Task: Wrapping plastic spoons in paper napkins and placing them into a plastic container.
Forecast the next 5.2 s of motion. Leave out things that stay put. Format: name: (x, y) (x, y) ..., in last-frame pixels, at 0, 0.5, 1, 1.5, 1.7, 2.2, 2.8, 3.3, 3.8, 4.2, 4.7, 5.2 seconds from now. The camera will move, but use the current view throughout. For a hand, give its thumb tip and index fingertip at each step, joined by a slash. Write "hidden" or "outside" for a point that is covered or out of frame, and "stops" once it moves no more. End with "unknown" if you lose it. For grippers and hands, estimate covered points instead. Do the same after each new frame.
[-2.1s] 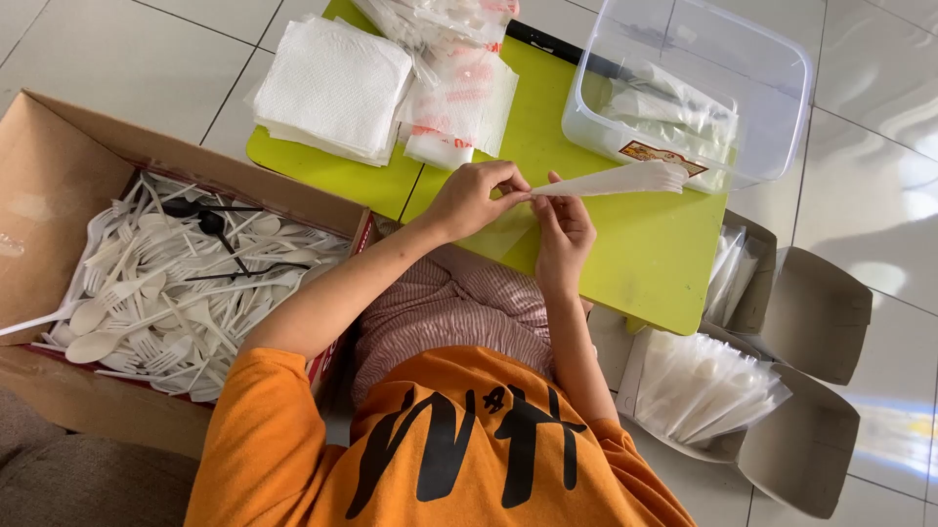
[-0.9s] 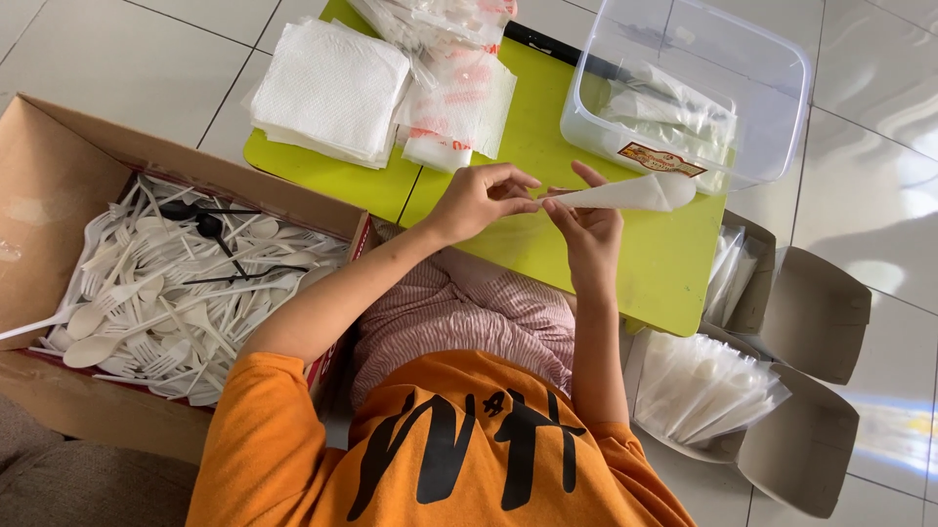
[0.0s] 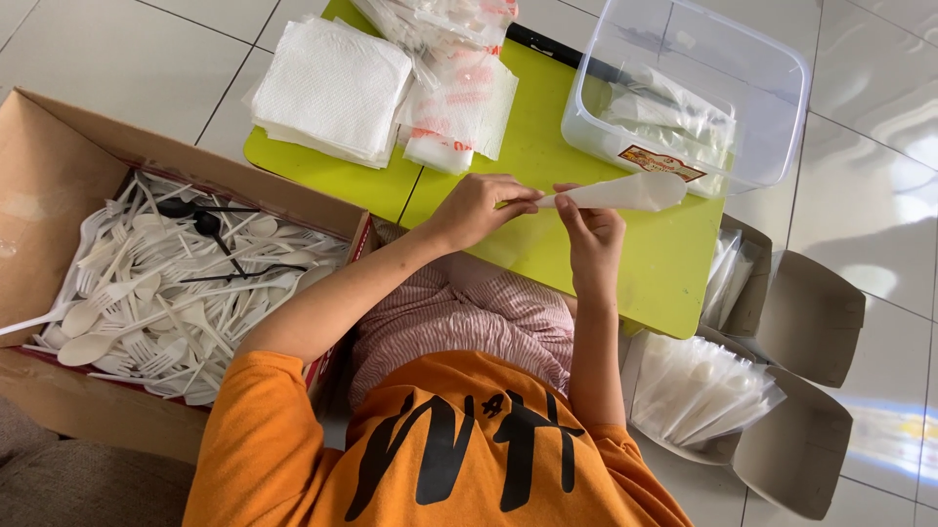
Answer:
napkin-wrapped cutlery bundle: (619, 193) (605, 184) (584, 167) (578, 195) (534, 214) (504, 239) (509, 223) (535, 232) (637, 133) (675, 119) (659, 114) (648, 105)
clear plastic sleeve: (516, 234) (516, 233) (510, 231) (520, 236) (515, 245) (512, 257) (525, 233) (544, 228) (645, 127) (682, 116) (665, 109) (652, 99)
left hand: (534, 206)/(542, 198) (539, 210)/(549, 192) (533, 204)/(548, 166) (544, 223)/(555, 188) (548, 224)/(557, 192) (533, 196)/(538, 172) (523, 166)/(530, 153) (536, 189)/(542, 180) (628, 72)/(631, 59) (661, 78)/(655, 72) (611, 87)/(626, 95) (610, 50)/(616, 43)
right hand: (557, 203)/(557, 197) (537, 198)/(553, 190) (600, 187)/(610, 166) (636, 191)/(637, 168) (587, 196)/(585, 174) (549, 200)/(532, 186) (520, 231)/(545, 197) (568, 231)/(565, 226) (715, 175)/(730, 189) (799, 109)/(811, 84) (684, 148)/(703, 143) (677, 122)/(701, 117)

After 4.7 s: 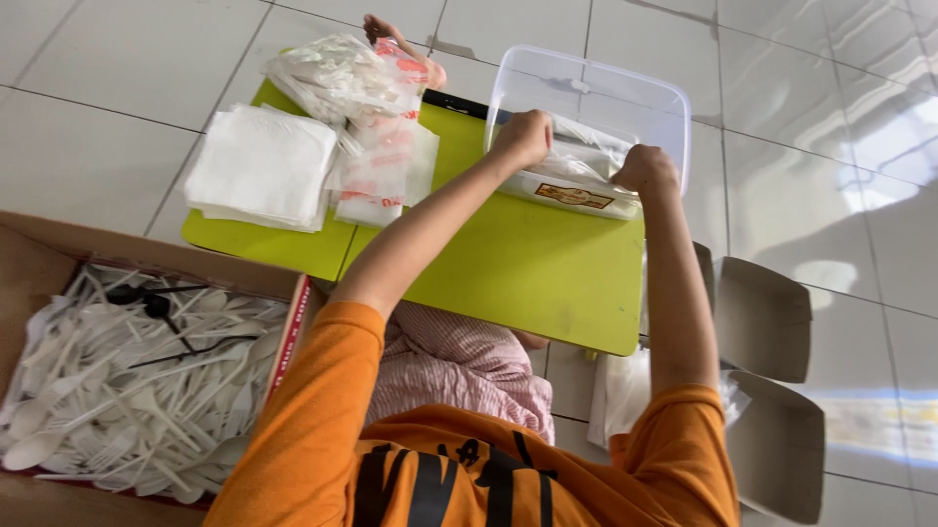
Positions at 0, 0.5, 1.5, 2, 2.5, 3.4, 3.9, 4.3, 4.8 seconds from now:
napkin-wrapped cutlery bundle: (582, 160) (571, 152) (513, 203) stops
clear plastic sleeve: (586, 154) (573, 146) (516, 194) stops
white plastic fork: hidden hidden hidden hidden (57, 325) (39, 286) (43, 316) (44, 324) (23, 329)
left hand: (527, 143)/(541, 150) (496, 125)/(502, 117) (104, 343)/(64, 333) (38, 351)/(46, 337) (51, 351)/(59, 341) (65, 378)/(31, 388) (38, 380)/(18, 377) (64, 386)/(76, 369) (89, 412)/(74, 389)
right hand: (613, 187)/(630, 180) (599, 165)/(621, 157) (195, 349)/(187, 344) (188, 339)/(189, 333) (118, 369)/(76, 328) (61, 294)/(58, 285) (71, 325)/(53, 309) (70, 333)/(52, 318) (54, 337)/(31, 323)

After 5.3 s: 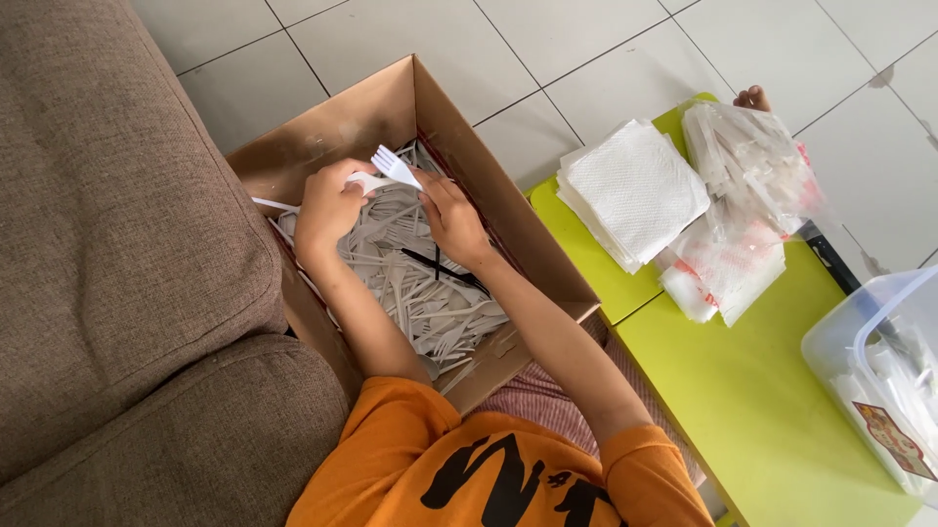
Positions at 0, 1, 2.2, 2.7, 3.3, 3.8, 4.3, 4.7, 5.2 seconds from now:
white plastic fork: (405, 174) (377, 191) (366, 195) (365, 191) (531, 222) (756, 231) (754, 236) (742, 235) (733, 252)
white plastic spoon: (374, 181) (371, 187) (366, 195) (365, 191) (531, 222) (757, 228) (755, 233) (743, 233) (734, 249)
white paper napkin: (635, 192) (635, 192) (635, 192) (635, 192) (635, 192) (635, 192) (634, 180) (640, 176) (674, 168)
left hand: (355, 185)/(375, 171) (386, 184)/(368, 166) (315, 135)/(324, 132) (319, 128)/(322, 113) (511, 140)/(526, 141) (652, 218)/(656, 186) (621, 238)/(629, 217) (630, 217)/(632, 211) (651, 187)/(653, 175)
right hand: (421, 193)/(408, 166) (413, 212)/(398, 202) (402, 214)/(393, 226) (402, 214)/(391, 213) (558, 262)/(550, 255) (745, 295)/(733, 281) (742, 300)/(731, 285) (735, 299)/(725, 284) (729, 296)/(718, 284)

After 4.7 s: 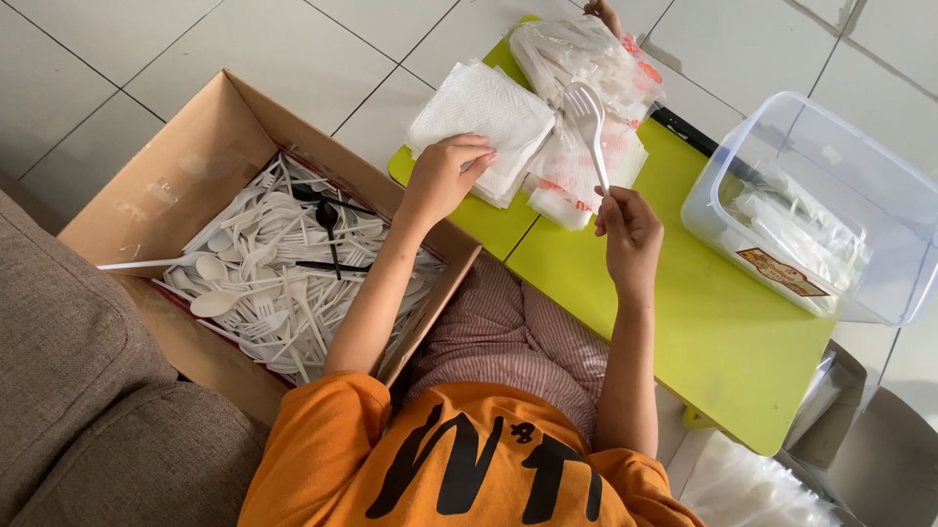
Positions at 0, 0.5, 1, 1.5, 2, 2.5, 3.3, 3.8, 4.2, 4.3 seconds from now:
white plastic fork: (594, 139) (590, 157) (591, 169) (591, 181) (608, 167) (646, 157) (718, 244) (803, 288) (786, 292) (768, 287)
white plastic spoon: (594, 136) (590, 154) (590, 164) (590, 175) (606, 161) (643, 151) (717, 239) (808, 285) (790, 288) (771, 284)
white paper napkin: (487, 117) (497, 97) (520, 204) (528, 218) (530, 201) (554, 204) (643, 280) (635, 282) (651, 280) (652, 276)
left hand: (491, 159)/(495, 153) (477, 122)/(482, 111) (476, 149)/(477, 166) (497, 152)/(491, 142) (500, 165)/(496, 135) (523, 172)/(518, 106) (626, 257)/(652, 213) (622, 241)/(667, 204) (620, 289)/(635, 270) (621, 281)/(636, 266)
right hand: (610, 201)/(598, 190) (603, 200)/(590, 193) (577, 241)/(567, 245) (603, 230)/(584, 230) (607, 219)/(586, 218) (635, 217)/(613, 212) (707, 299)/(690, 292) (764, 317)/(752, 304) (759, 316)/(747, 304) (749, 315)/(736, 305)

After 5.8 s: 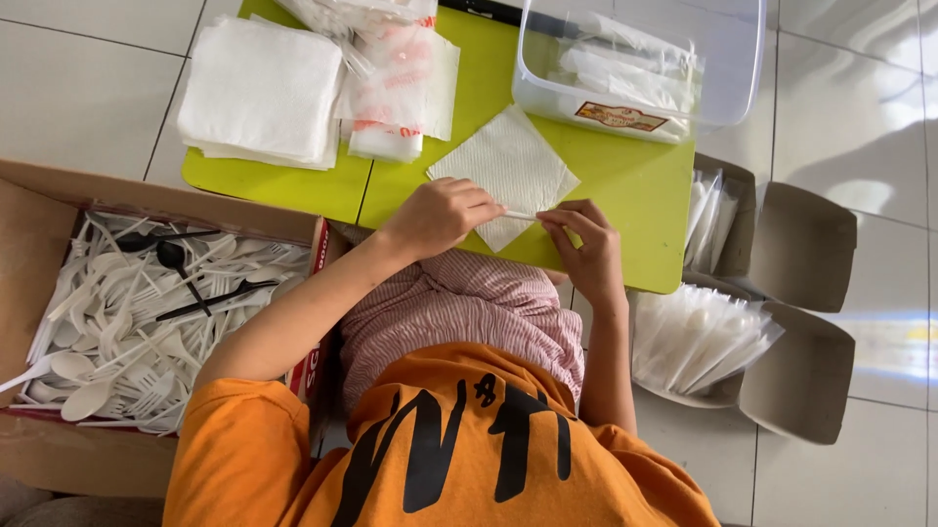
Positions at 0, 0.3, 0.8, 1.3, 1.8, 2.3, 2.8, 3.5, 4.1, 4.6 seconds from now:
left hand: (488, 210)/(495, 213) (491, 205)/(495, 209) (485, 207)/(484, 211) (485, 208)/(484, 209) (483, 210)/(483, 211) (467, 211)/(481, 213) (460, 217)/(485, 212) (458, 216)/(473, 206) stops
right hand: (546, 224)/(540, 217) (549, 215)/(546, 209) (567, 215)/(559, 207) (555, 220)/(547, 211) (535, 227)/(543, 212) (488, 244)/(543, 213) (519, 240)/(546, 215) (517, 233)/(501, 212) (511, 207)/(508, 172) (516, 197)/(518, 179)

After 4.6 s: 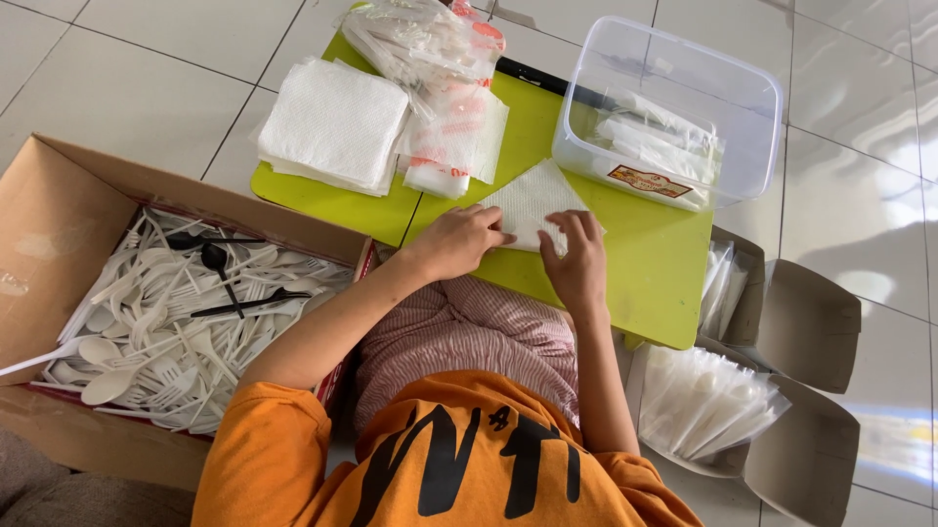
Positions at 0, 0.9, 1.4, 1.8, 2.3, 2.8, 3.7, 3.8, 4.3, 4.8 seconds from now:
white paper napkin: (533, 206) (538, 206) (534, 212) (530, 213) (529, 215) (538, 219) stops
left hand: (490, 242)/(502, 244) (495, 245)/(499, 242) (495, 238)/(495, 237) (493, 235)/(494, 236) (493, 235)/(497, 232) (485, 241)/(504, 236) (490, 254)/(504, 221) (493, 250)/(501, 218) (494, 229)/(483, 223) (488, 236)/(496, 214)
right hand: (543, 234)/(547, 217) (536, 262)/(528, 241) (544, 264)/(521, 235) (539, 254)/(529, 238) (540, 259)/(535, 250) (562, 262)/(543, 246) (575, 258)/(564, 243) (574, 256)/(568, 244) stops

